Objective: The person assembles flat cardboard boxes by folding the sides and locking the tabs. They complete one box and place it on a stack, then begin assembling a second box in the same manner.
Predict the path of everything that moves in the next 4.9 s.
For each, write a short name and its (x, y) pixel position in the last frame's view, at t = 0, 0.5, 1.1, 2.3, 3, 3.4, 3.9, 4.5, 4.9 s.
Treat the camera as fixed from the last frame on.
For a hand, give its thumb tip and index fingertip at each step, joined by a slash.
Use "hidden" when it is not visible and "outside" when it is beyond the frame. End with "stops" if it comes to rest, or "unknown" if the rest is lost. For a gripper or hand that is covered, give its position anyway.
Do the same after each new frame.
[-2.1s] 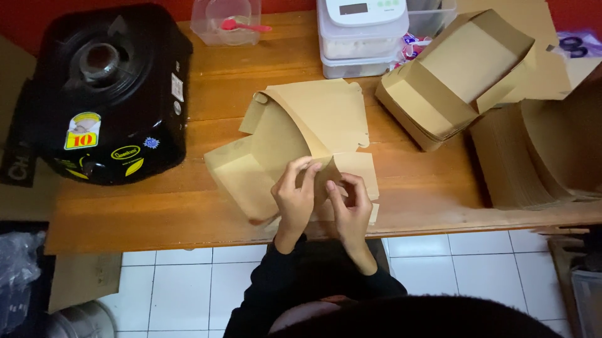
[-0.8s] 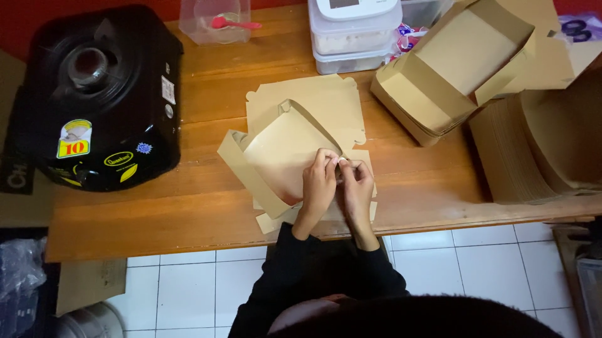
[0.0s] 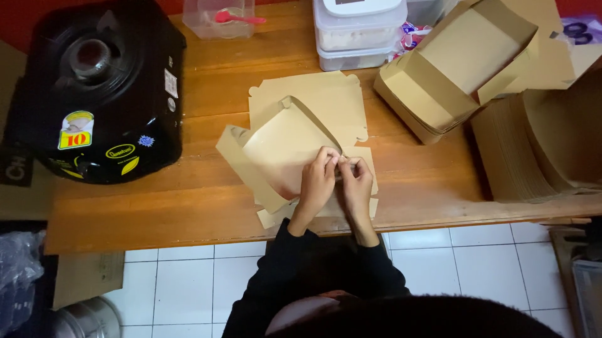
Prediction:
brown cardboard clamshell box: (280, 155) (276, 157) (274, 162) (265, 160) (268, 157) (311, 173) (314, 197) (316, 202) (310, 208)
left hand: (335, 158)/(338, 156) (327, 160)/(333, 155) (326, 167)/(336, 161) (321, 181)/(317, 181) (329, 173)/(331, 174) (253, 210)/(250, 180) (272, 146)/(273, 123) (255, 161)/(286, 134) (274, 163)/(273, 131)
right hand: (341, 158)/(343, 165) (336, 167)/(336, 164) (334, 165)/(335, 164) (326, 173)/(328, 174) (335, 171)/(335, 152) (391, 137)/(374, 124) (366, 141)/(352, 126) (370, 152)/(358, 123) (367, 155)/(348, 126)

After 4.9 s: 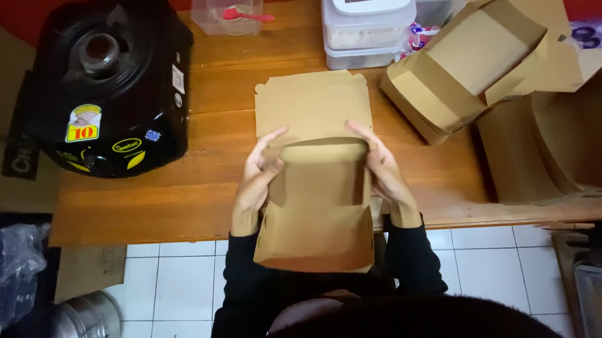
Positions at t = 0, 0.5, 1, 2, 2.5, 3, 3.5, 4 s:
brown cardboard clamshell box: (316, 205) (319, 204) (316, 211) (315, 200) (323, 214) (335, 189) (347, 160) (432, 92)
left hand: (280, 159)/(279, 127) (292, 153)/(288, 134) (280, 151)/(288, 152) (264, 155)/(271, 153) (281, 188)/(269, 183) (283, 179)/(286, 173) (300, 147)/(296, 137) (363, 101)/(359, 85)
right hand: (374, 153)/(355, 123) (345, 149)/(353, 119) (344, 144)/(339, 151) (368, 141)/(356, 138) (373, 187)/(368, 177) (381, 174)/(379, 167) (395, 156)/(390, 150) (488, 117)/(498, 118)

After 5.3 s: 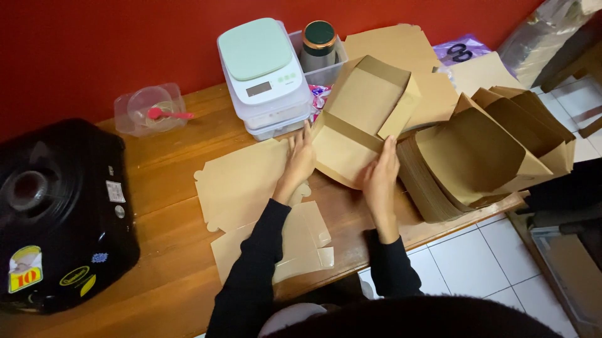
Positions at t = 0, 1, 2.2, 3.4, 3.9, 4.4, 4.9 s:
flat brown cardboard box blank: (256, 205) (256, 205) (256, 205) (256, 205) (256, 205) (262, 224) (252, 240)
left hand: (309, 154)/(305, 123) (312, 153)/(314, 123) (310, 146)/(319, 121) (310, 144)/(314, 117) (315, 168)/(310, 148) (268, 284)/(262, 264) (257, 293)/(261, 283)
right hand: (374, 166)/(391, 135) (372, 165)/(391, 150) (383, 163)/(388, 161) (378, 160)/(386, 157) (355, 176)/(369, 159) (300, 275)/(291, 253) (298, 281)/(293, 270)

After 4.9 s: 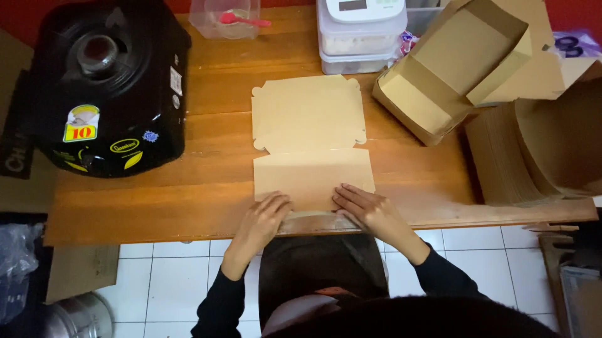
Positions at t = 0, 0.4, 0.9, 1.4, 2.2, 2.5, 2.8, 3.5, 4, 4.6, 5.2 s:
flat brown cardboard box blank: (311, 148) (309, 147) (308, 145) (307, 150) (316, 162) (313, 155) (319, 163) (306, 167) (302, 151) (306, 148) (311, 155)
left hand: (288, 216)/(293, 208) (282, 201)/(285, 203) (290, 196)/(281, 193) (255, 189)/(265, 188) (269, 166)/(262, 167) (275, 159)/(259, 158) (236, 181)/(209, 147) (243, 208)/(258, 197) (299, 210)/(303, 209) (298, 198)/(288, 191) (266, 221)/(269, 176)
right hand: (338, 212)/(335, 201) (337, 196)/(348, 205) (331, 191)/(342, 189) (352, 222)/(357, 215) (353, 175)/(365, 167) (347, 168)/(366, 165) (370, 185)/(373, 177) (375, 147)/(391, 122) (342, 218)/(344, 213) (324, 198)/(331, 197) (361, 210)/(366, 208)

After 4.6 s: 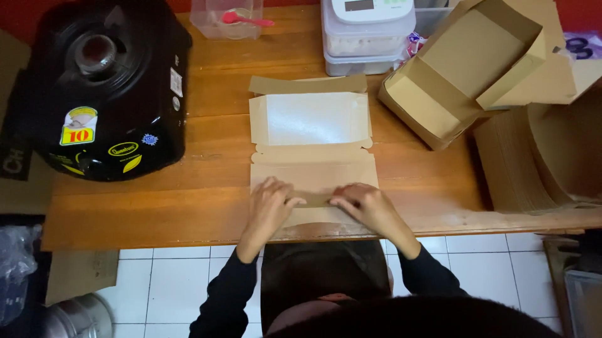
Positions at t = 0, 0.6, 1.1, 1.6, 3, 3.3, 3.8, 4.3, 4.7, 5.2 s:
flat brown cardboard box blank: (311, 150) (317, 158) (321, 175) (321, 178) (308, 157) (268, 161) (284, 165) (282, 164) (281, 160) (288, 164)
left hand: (302, 201)/(293, 193) (270, 224)/(274, 178) (280, 218)/(289, 210) (281, 226)/(289, 210) (266, 192)/(264, 191) (297, 204)/(308, 191) (318, 202)/(320, 196) (320, 200)/(319, 197) (320, 183)/(312, 161) (299, 224)/(289, 175)
right hand: (329, 202)/(337, 201) (368, 216)/(372, 213) (373, 229)/(368, 199) (369, 217)/(361, 205) (373, 177)/(418, 151) (360, 210)/(362, 212) (357, 205)/(356, 202) (351, 194)/(358, 190) (350, 187)/(363, 173) (355, 193)/(365, 194)

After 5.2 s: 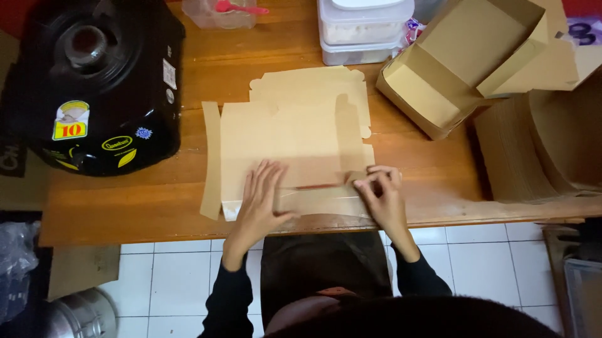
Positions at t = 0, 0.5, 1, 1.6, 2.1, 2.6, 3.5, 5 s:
flat brown cardboard box blank: (285, 155) (312, 151) (317, 150) (322, 159) (328, 151) (331, 155) (256, 187) (281, 163)
left hand: (298, 216)/(286, 166) (316, 201)/(310, 186) (315, 187)/(314, 167) (296, 226)/(290, 200) (299, 191)/(296, 180) (266, 227)/(265, 203) (210, 199)/(161, 186) (327, 193)/(330, 193)
right hand: (354, 183)/(364, 185) (390, 179)/(399, 183) (374, 192)/(385, 179) (361, 197)/(369, 199) (359, 193)/(347, 201) (299, 207)/(297, 196) (299, 244)/(284, 246) (367, 192)/(368, 188)

